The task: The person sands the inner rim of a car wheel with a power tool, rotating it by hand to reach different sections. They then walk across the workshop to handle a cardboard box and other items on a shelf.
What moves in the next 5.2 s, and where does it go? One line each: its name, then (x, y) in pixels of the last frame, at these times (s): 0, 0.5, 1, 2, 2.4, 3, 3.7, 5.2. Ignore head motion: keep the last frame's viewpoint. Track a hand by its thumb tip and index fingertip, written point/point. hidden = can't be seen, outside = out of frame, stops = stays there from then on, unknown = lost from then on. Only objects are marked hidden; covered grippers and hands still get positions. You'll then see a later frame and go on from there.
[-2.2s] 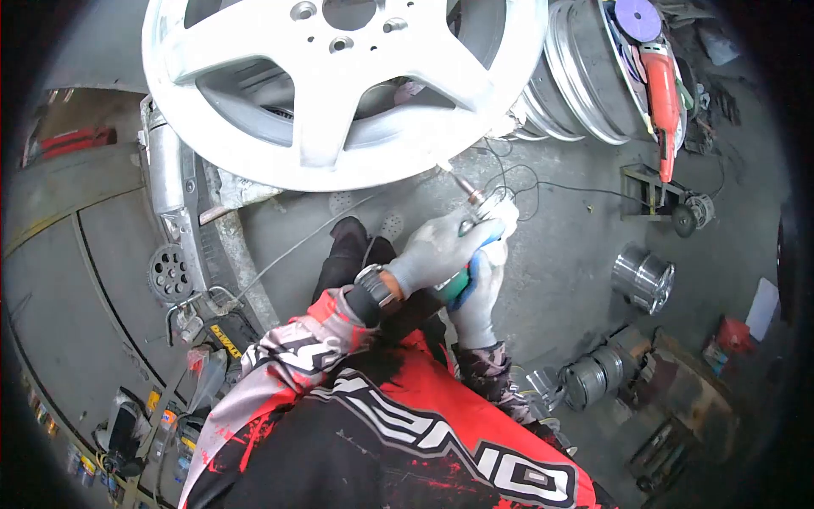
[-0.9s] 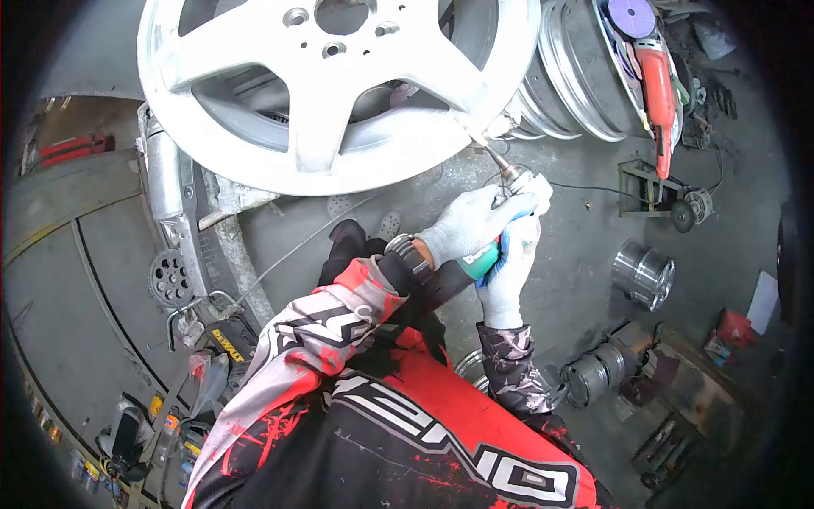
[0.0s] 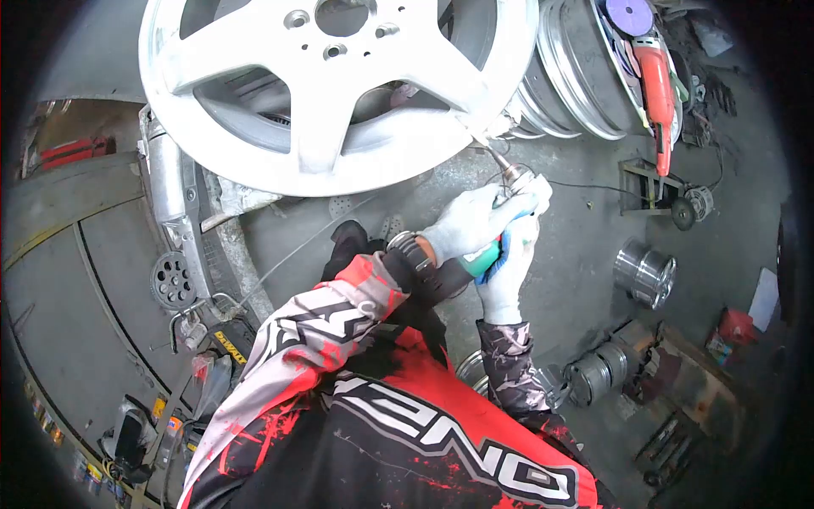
green and silver angle grinder with sanding bit: (501, 229) (453, 251) (471, 245) (467, 251) (484, 241) (461, 253) (467, 246) (450, 250)
left hand: (519, 201)/(504, 207) (457, 248)/(453, 234) (472, 241)/(489, 218) (473, 248)/(477, 225) (495, 233)/(496, 215) (470, 251)/(468, 237) (472, 238)/(485, 219) (450, 242)/(450, 228)
right hand: (512, 223)/(520, 202) (442, 262)/(457, 233) (471, 245)/(489, 221) (465, 251)/(485, 226) (485, 238)/(491, 215) (466, 256)/(463, 238) (470, 244)/(493, 220) (436, 257)/(456, 232)

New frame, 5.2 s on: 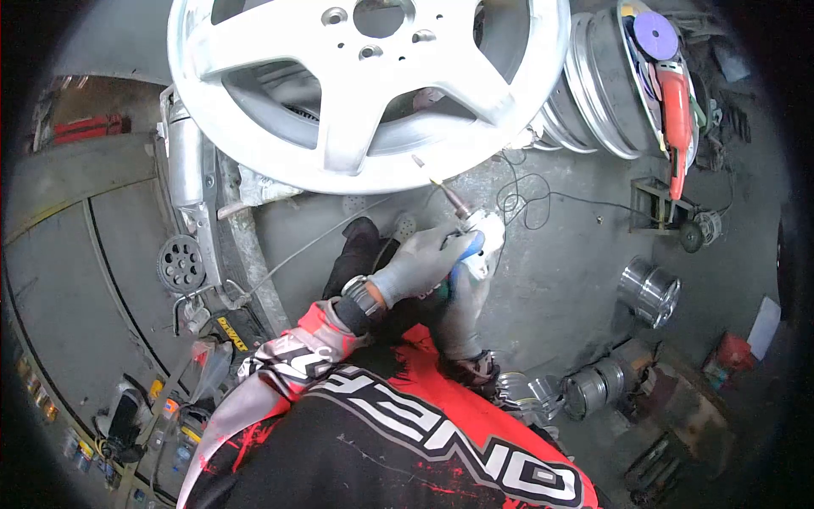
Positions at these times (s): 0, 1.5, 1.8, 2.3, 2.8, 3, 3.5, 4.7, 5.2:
green and silver angle grinder with sanding bit: (466, 257) (500, 249) (452, 266) (504, 246) (461, 257) (450, 257) (488, 247) (449, 253) (483, 238)
left hand: (467, 250)/(468, 236) (508, 225)/(503, 223) (468, 252)/(464, 237) (503, 232)/(518, 212) (459, 252)/(466, 228) (450, 253)/(460, 231) (490, 241)/(504, 211) (452, 240)/(461, 218) (488, 215)/(496, 203)
right hand: (451, 263)/(472, 239) (508, 243)/(519, 225) (456, 263)/(474, 235) (504, 238)/(520, 219) (451, 261)/(476, 236) (446, 259)/(465, 234) (483, 239)/(520, 220) (435, 253)/(477, 226) (479, 227)/(516, 214)

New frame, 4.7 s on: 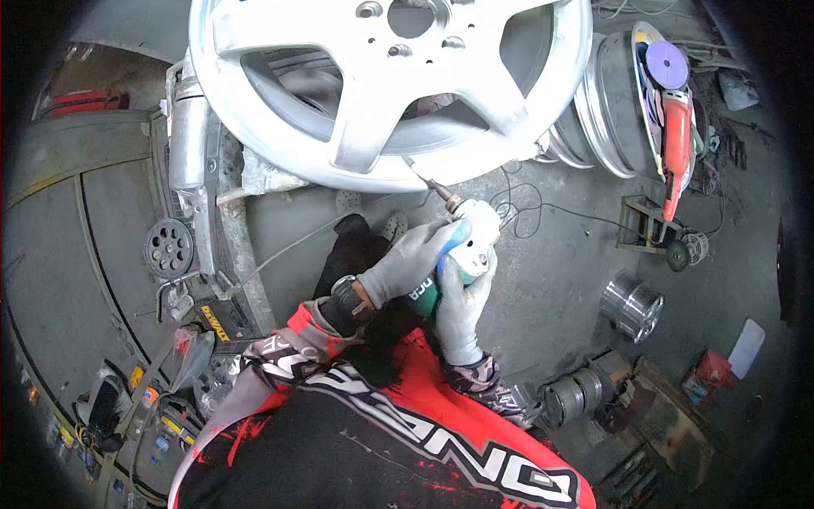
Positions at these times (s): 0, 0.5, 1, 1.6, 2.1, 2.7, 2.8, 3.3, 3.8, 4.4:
green and silver angle grinder with sanding bit: (453, 257) (487, 245) (496, 241) (492, 241) (467, 249) (513, 235) (503, 242) (489, 252) (467, 255) (560, 314)
left hand: (458, 245)/(466, 224) (494, 223)/(501, 212) (508, 201)/(521, 211) (497, 218)/(505, 200) (465, 242)/(478, 208) (527, 207)/(531, 209) (516, 219)/(521, 211) (494, 231)/(500, 214) (468, 250)/(478, 224) (501, 361)/(509, 309)
right hand: (440, 257)/(482, 233) (484, 234)/(519, 224) (494, 227)/(526, 214) (484, 228)/(522, 213) (456, 242)/(497, 224) (515, 224)/(541, 214) (503, 232)/(532, 217) (486, 243)/(515, 226) (464, 257)/(496, 236) (532, 360)/(605, 293)

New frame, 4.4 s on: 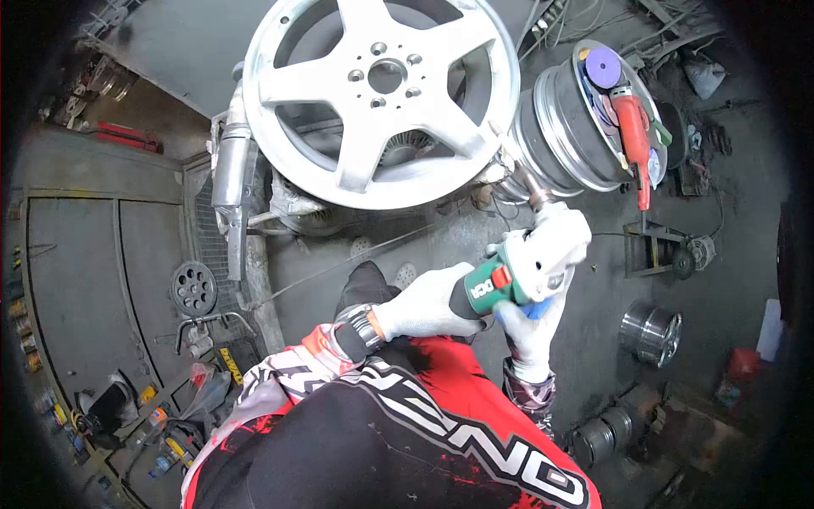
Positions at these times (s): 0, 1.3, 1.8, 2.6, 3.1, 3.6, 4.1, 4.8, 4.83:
green and silver angle grinder with sanding bit: (519, 267) (443, 240) (482, 220) (466, 221) (425, 234) (424, 235) (415, 238) (445, 230) (441, 232)
left hand: (478, 326)/(482, 282) (409, 218)/(433, 217) (445, 205)/(472, 202) (426, 204)/(453, 208) (376, 217)/(405, 217) (374, 220)/(403, 221) (369, 217)/(396, 217) (402, 208)/(433, 208) (397, 210)/(428, 209)
right hand: (496, 301)/(549, 234) (454, 258)/(442, 203) (499, 233)/(485, 184) (482, 236)/(470, 185) (443, 247)/(426, 200) (444, 250)/(427, 199) (434, 253)/(420, 204) (463, 249)/(452, 193) (459, 250)/(448, 194)

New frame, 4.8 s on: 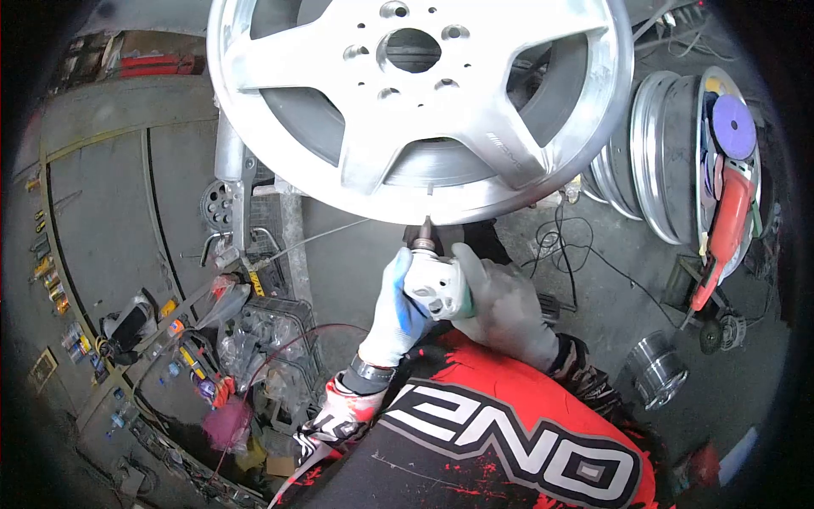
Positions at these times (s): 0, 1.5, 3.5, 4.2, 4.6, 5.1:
green and silver angle grinder with sanding bit: (439, 288) (450, 280) (424, 279) (462, 283) (411, 285) (458, 287)
left hand: (393, 247)/(434, 250) (407, 236)/(440, 238) (423, 276)/(388, 236) (424, 259)/(453, 252) (410, 288)/(371, 249) (444, 283)/(437, 245)
right hand: (455, 307)/(463, 242) (464, 304)/(473, 236) (452, 299)/(448, 235) (479, 305)/(484, 242) (433, 304)/(425, 240) (468, 308)/(471, 246)

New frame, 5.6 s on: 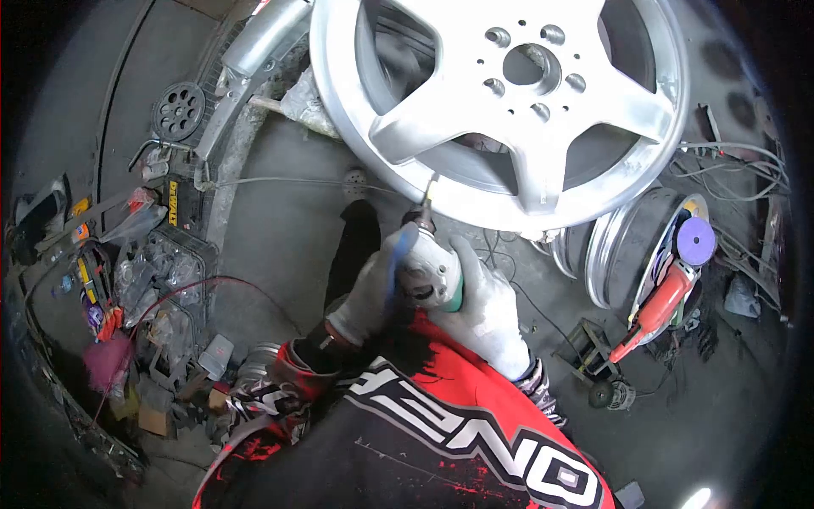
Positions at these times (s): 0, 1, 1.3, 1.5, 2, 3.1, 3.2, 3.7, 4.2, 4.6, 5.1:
green and silver angle grinder with sanding bit: (430, 274) (407, 268) (452, 284) (444, 284) (430, 284) (408, 279) (402, 275) (411, 275) (486, 332) (532, 377) (545, 381)
left hand: (410, 253)/(424, 231) (407, 271)/(391, 220) (430, 269)/(439, 243) (429, 276)/(441, 238) (418, 276)/(413, 235) (403, 275)/(392, 228) (402, 276)/(387, 223) (405, 272)/(403, 230) (480, 317)/(496, 304) (451, 412)/(495, 358) (483, 408)/(493, 387)
right hand: (436, 298)/(458, 236) (421, 294)/(441, 230) (452, 307)/(481, 250) (445, 305)/(476, 249) (431, 307)/(459, 248) (415, 302)/(441, 239) (410, 297)/(436, 234) (412, 298)/(443, 237) (452, 336)/(524, 304) (490, 422)/(543, 371) (529, 431)/(575, 375)

